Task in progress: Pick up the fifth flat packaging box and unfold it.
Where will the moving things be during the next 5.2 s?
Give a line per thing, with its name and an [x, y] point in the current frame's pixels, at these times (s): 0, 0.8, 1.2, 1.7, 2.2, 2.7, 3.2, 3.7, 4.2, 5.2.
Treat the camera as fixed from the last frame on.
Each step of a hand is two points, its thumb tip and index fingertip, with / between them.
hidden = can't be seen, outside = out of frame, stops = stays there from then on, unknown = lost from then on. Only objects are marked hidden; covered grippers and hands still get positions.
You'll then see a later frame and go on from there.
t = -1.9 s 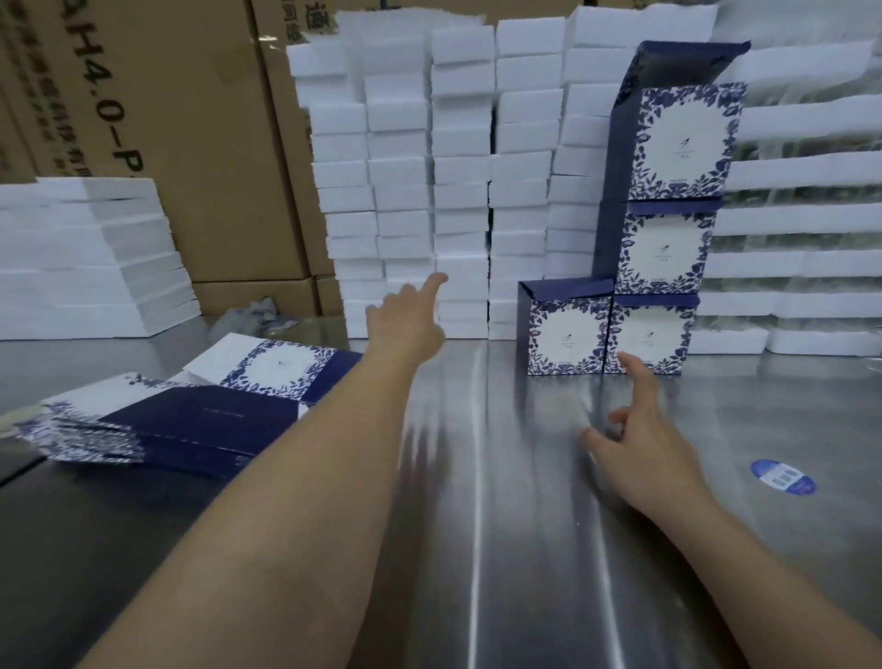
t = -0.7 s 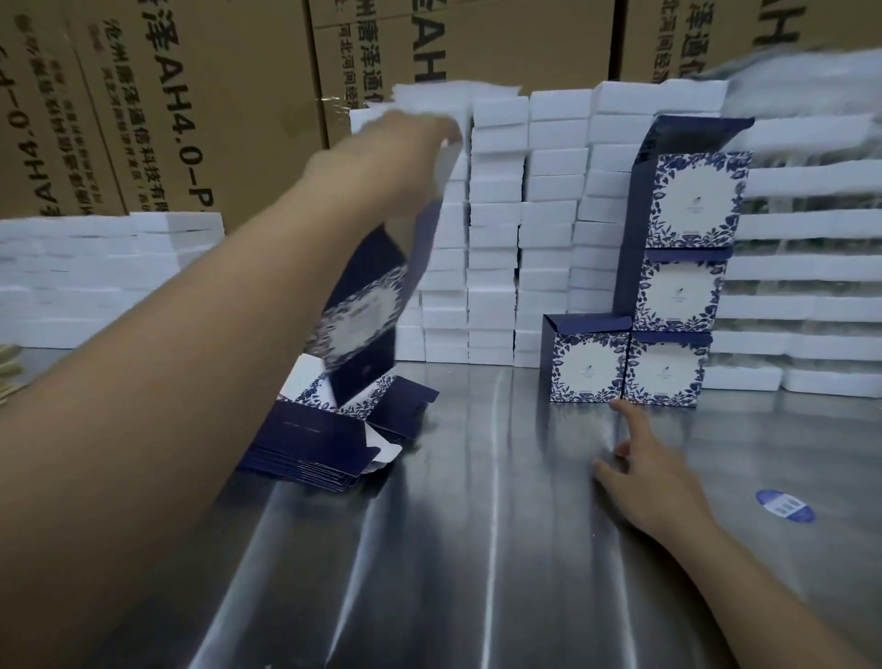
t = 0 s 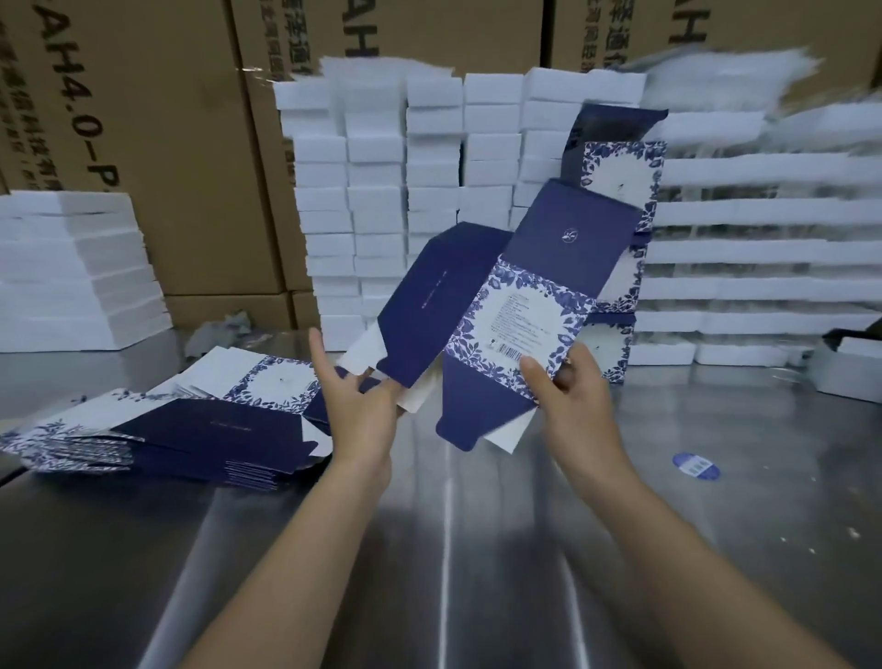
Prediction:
navy and white floral packaging box: [496, 310] [499, 348] [489, 355] [487, 357] [511, 349] [514, 366] [476, 342] [497, 339] [488, 372] [463, 365]
left hand: [397, 392]/[326, 329] [451, 333]/[425, 293] [476, 344]/[409, 289] [465, 365]/[383, 296] [458, 347]/[411, 293] [435, 357]/[445, 350] [402, 343]/[412, 340] [405, 341]/[429, 356] [393, 329]/[417, 353] [363, 330]/[391, 343]
right hand: [530, 361]/[531, 341] [545, 315]/[476, 328] [516, 354]/[503, 346] [528, 351]/[523, 367] [557, 340]/[564, 373] [573, 341]/[565, 337] [572, 337]/[542, 361] [601, 322]/[569, 332] [583, 328]/[555, 348] [553, 351]/[531, 375]

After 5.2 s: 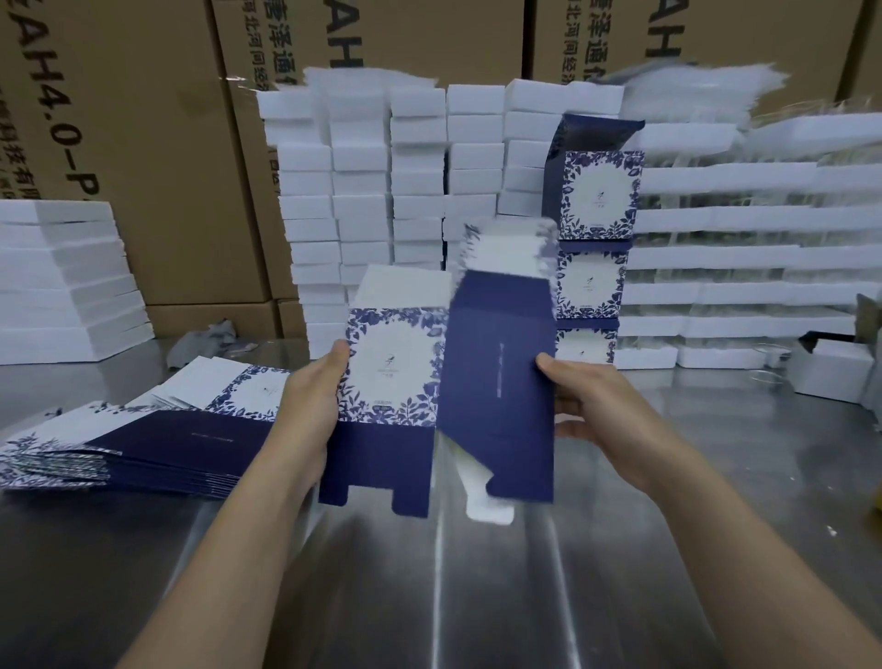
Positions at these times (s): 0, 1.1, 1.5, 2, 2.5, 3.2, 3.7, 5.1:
navy and white floral packaging box: [448, 372] [491, 363] [488, 324] [471, 391] [446, 352] [440, 370] [458, 341] [415, 331]
left hand: [347, 339]/[376, 351] [370, 336]/[396, 341] [398, 338]/[426, 355] [451, 419]/[451, 380] [390, 393]/[395, 360] [394, 362]/[395, 327] [396, 352]/[408, 340] [400, 347]/[389, 337]
right hand: [536, 358]/[515, 382] [580, 338]/[558, 355] [594, 298]/[543, 292] [463, 407]/[472, 330] [509, 345]/[546, 299] [495, 411]/[468, 374] [487, 385]/[488, 367] [478, 380]/[525, 293]

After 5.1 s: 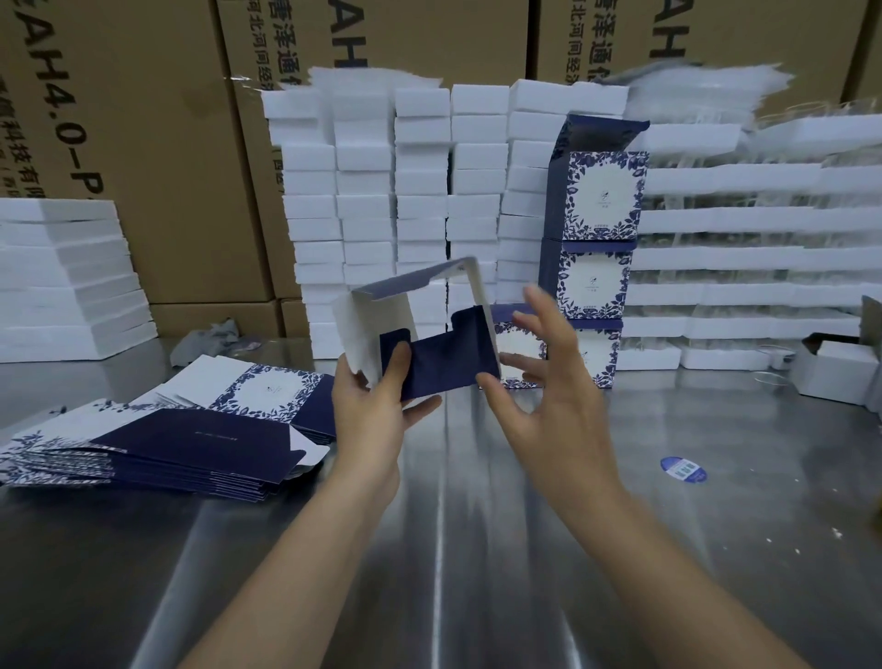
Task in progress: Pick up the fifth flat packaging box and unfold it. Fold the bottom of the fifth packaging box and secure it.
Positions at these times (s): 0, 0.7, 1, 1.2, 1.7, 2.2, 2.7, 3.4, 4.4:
navy and white floral packaging box: [420, 331] [497, 291] [485, 288] [494, 294] [476, 292] [477, 311] [456, 311] [458, 312] [535, 298]
left hand: [405, 346]/[393, 337] [468, 358]/[448, 344] [458, 373]/[486, 410] [454, 377]/[479, 411] [456, 381]/[475, 432] [438, 373]/[497, 380] [444, 366]/[488, 399] [441, 370]/[465, 370] [478, 373]/[489, 413]
right hand: [483, 380]/[531, 293] [484, 362]/[478, 402] [472, 366]/[467, 402] [478, 372]/[477, 408] [485, 395]/[487, 427] [514, 382]/[523, 405] [490, 390]/[502, 419] [505, 349]/[495, 366] [495, 367]/[510, 411]

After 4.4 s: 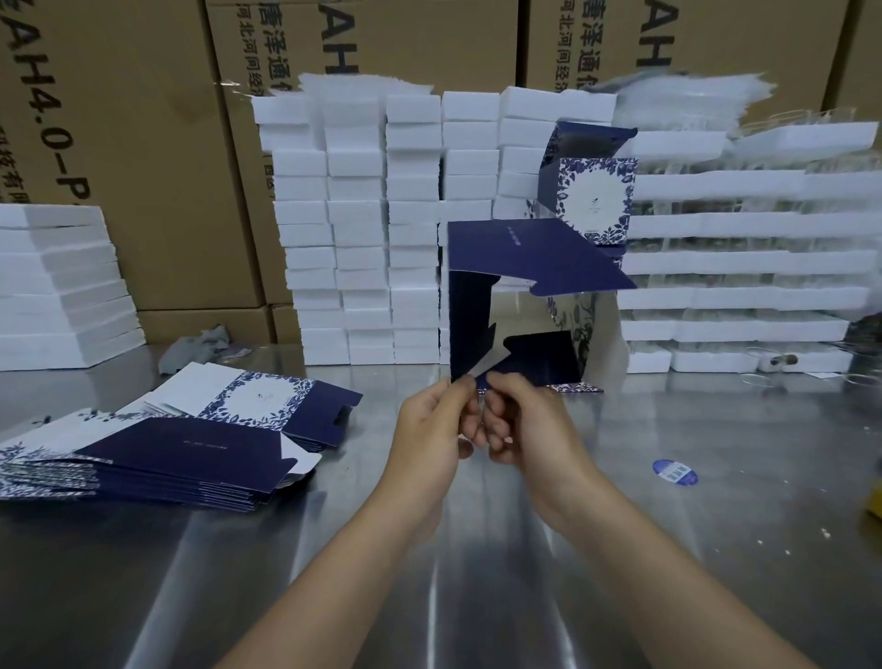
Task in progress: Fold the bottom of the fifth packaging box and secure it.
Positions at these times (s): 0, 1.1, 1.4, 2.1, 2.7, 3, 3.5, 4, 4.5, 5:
navy and white floral packaging box: [526, 303] [477, 287] [481, 296] [474, 322] [453, 301] [450, 310] [467, 317] [431, 314] [445, 307] [476, 303]
left hand: [470, 379]/[481, 419] [443, 376]/[457, 401] [461, 379]/[464, 390] [457, 395]/[426, 326] [428, 358]/[434, 334] [412, 319]/[441, 333] [444, 347]/[431, 343] [411, 361]/[398, 359] [421, 367]/[424, 403] [434, 364]/[433, 409]
right hand: [488, 373]/[503, 416] [525, 352]/[544, 393] [508, 367]/[524, 410] [496, 362]/[517, 331] [457, 388]/[463, 342] [470, 371]/[472, 373] [499, 363]/[506, 319] [479, 367]/[475, 404] [485, 363]/[490, 403] [516, 390]/[507, 415]

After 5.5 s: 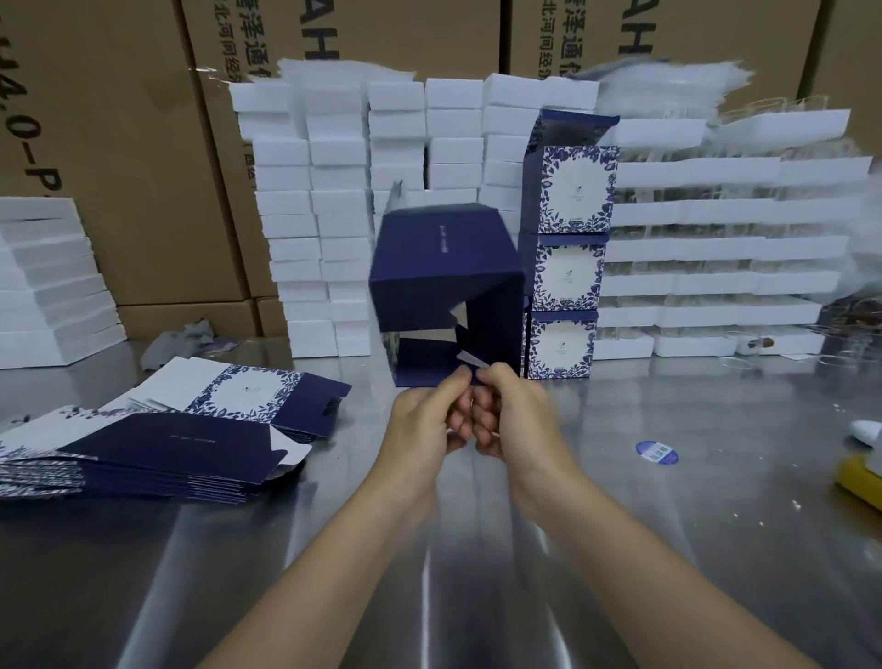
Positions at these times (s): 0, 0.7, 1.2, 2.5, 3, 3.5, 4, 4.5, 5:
navy and white floral packaging box: [448, 294] [443, 303] [475, 323] [470, 315] [456, 298] [437, 315] [450, 326] [473, 297] [462, 288]
left hand: [467, 370]/[470, 418] [439, 369]/[443, 407] [450, 400]/[443, 383] [469, 384]/[446, 323] [459, 363]/[422, 304] [408, 336]/[381, 305] [415, 346]/[388, 315] [441, 354]/[442, 392] [455, 358]/[462, 416]
right hand: [476, 376]/[478, 414] [478, 376]/[482, 399] [538, 335]/[526, 318] [488, 379]/[505, 302] [479, 361]/[530, 280] [469, 362]/[502, 296] [446, 365]/[430, 415] [474, 358]/[480, 399] [457, 364]/[474, 412]

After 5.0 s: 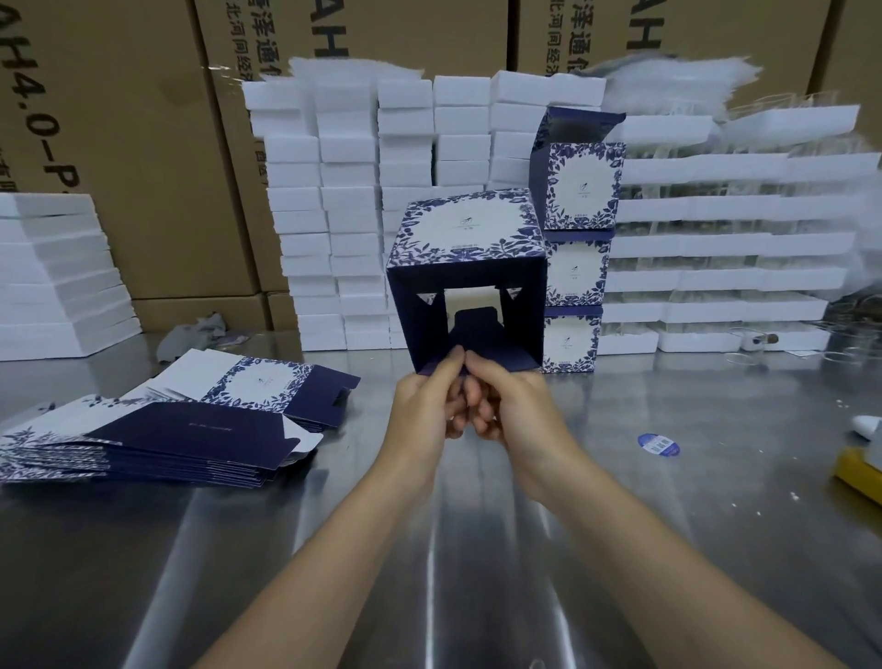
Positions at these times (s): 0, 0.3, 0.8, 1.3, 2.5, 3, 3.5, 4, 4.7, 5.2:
navy and white floral packaging box: [469, 283] [472, 279] [454, 272] [463, 294] [471, 319] [464, 316] [470, 317] [463, 327] [458, 323] [455, 358]
left hand: [461, 350]/[468, 406] [460, 347]/[459, 389] [444, 359]/[445, 390] [461, 365]/[456, 404] [425, 345]/[425, 337] [419, 330]/[414, 327] [414, 328]/[421, 329] [413, 337]/[413, 330] [365, 317]/[409, 320] [412, 329]/[432, 329]
right hand: [463, 356]/[480, 402] [500, 341]/[511, 380] [500, 366]/[517, 378] [486, 373]/[502, 392] [511, 352]/[505, 326] [500, 344]/[510, 327] [512, 335]/[503, 331] [507, 340]/[504, 329] [515, 383]/[493, 336] [496, 334]/[499, 306]

